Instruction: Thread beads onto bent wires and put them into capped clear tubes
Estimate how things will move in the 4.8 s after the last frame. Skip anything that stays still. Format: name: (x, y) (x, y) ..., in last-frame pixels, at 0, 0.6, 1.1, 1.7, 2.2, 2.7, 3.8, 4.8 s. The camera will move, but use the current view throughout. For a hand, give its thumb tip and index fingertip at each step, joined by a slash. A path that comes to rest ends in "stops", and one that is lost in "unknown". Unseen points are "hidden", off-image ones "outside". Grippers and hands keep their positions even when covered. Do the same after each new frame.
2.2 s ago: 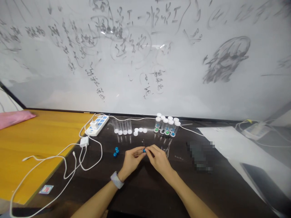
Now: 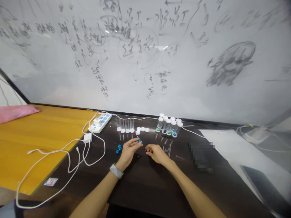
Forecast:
bent wire with blue bead: (140, 141) (142, 142) (145, 145) (145, 147) (146, 147) stops
left hand: (141, 144)/(140, 139) (144, 146)/(143, 141) (147, 149)/(145, 144) (147, 150)/(146, 145) (148, 150)/(147, 146) (148, 151)/(147, 146) (149, 151)/(147, 145) (149, 151)/(149, 146)
right hand: (147, 152)/(145, 151) (148, 145)/(146, 146) (147, 145)/(145, 145) (149, 147)/(146, 148) (149, 147)/(148, 149) (150, 147)/(149, 150) (149, 146)/(146, 148) (169, 160)/(166, 164)

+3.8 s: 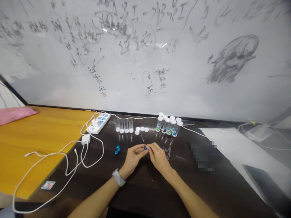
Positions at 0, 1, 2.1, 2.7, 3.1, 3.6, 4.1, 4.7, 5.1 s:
small silver hex key: (162, 154) (161, 153) (152, 148) stops
right hand: (148, 147)/(145, 149) (169, 161)/(166, 165) (156, 145)/(157, 148) (156, 147)/(157, 149) (154, 149)/(154, 150) (153, 148)/(150, 146) (153, 150)/(149, 150) (151, 149)/(150, 150) (150, 149)/(150, 150)

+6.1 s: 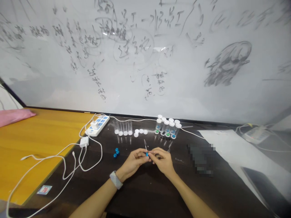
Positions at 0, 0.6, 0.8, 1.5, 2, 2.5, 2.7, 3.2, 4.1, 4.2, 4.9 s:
bent wire with blue bead: (147, 153) (147, 153) (146, 152) (147, 154) (147, 154) (146, 154) (145, 151) (142, 149) (142, 149) (143, 149) (144, 151)
left hand: (149, 159)/(149, 153) (148, 158)/(149, 152) (148, 158)/(148, 151) (150, 159)/(149, 152) (150, 158)/(149, 153) (149, 158)/(148, 153) (148, 155)/(146, 151) (145, 151)/(143, 149) (143, 151)/(142, 147) (143, 151)/(143, 147) (145, 153)/(144, 149)
right hand: (150, 154)/(149, 155) (152, 154)/(148, 153) (153, 151)/(149, 149) (152, 155)/(148, 154) (151, 152)/(151, 150) (150, 152)/(150, 157) (152, 151)/(151, 154) (150, 152)/(151, 154) (157, 139)/(157, 139) (150, 147)/(149, 146) (148, 154)/(146, 152)

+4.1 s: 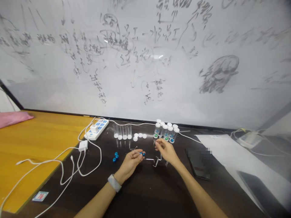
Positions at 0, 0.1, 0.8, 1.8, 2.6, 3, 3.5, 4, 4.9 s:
right hand: (157, 143)/(156, 144) (150, 151)/(149, 150) (148, 158)/(146, 157) (148, 155)/(147, 161) (150, 155)/(149, 162) (149, 157)/(149, 161) stops

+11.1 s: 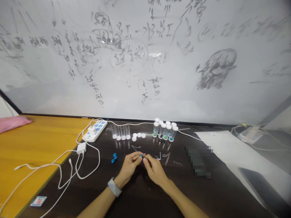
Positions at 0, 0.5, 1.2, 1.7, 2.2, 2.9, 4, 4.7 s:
bent wire with blue bead: (142, 156) (142, 155) (148, 161) (151, 158) (153, 150) (143, 154) hidden (133, 160)
clear tube with white base: (128, 131) (128, 131) (128, 133) (136, 139) (135, 165) (141, 154) (143, 156) (134, 154)
left hand: (144, 157)/(144, 155) (144, 157)/(145, 152) (129, 130)/(128, 126) (133, 132)/(133, 134) (139, 147)/(144, 149) (145, 159)/(145, 150) (146, 159)/(149, 149) (135, 144)/(142, 144)
right hand: (145, 159)/(144, 164) (147, 154)/(146, 156) (152, 151)/(149, 153) (156, 147)/(153, 148) (162, 145)/(161, 144) (151, 155)/(148, 153) (152, 155)/(145, 156) (154, 151)/(153, 150)

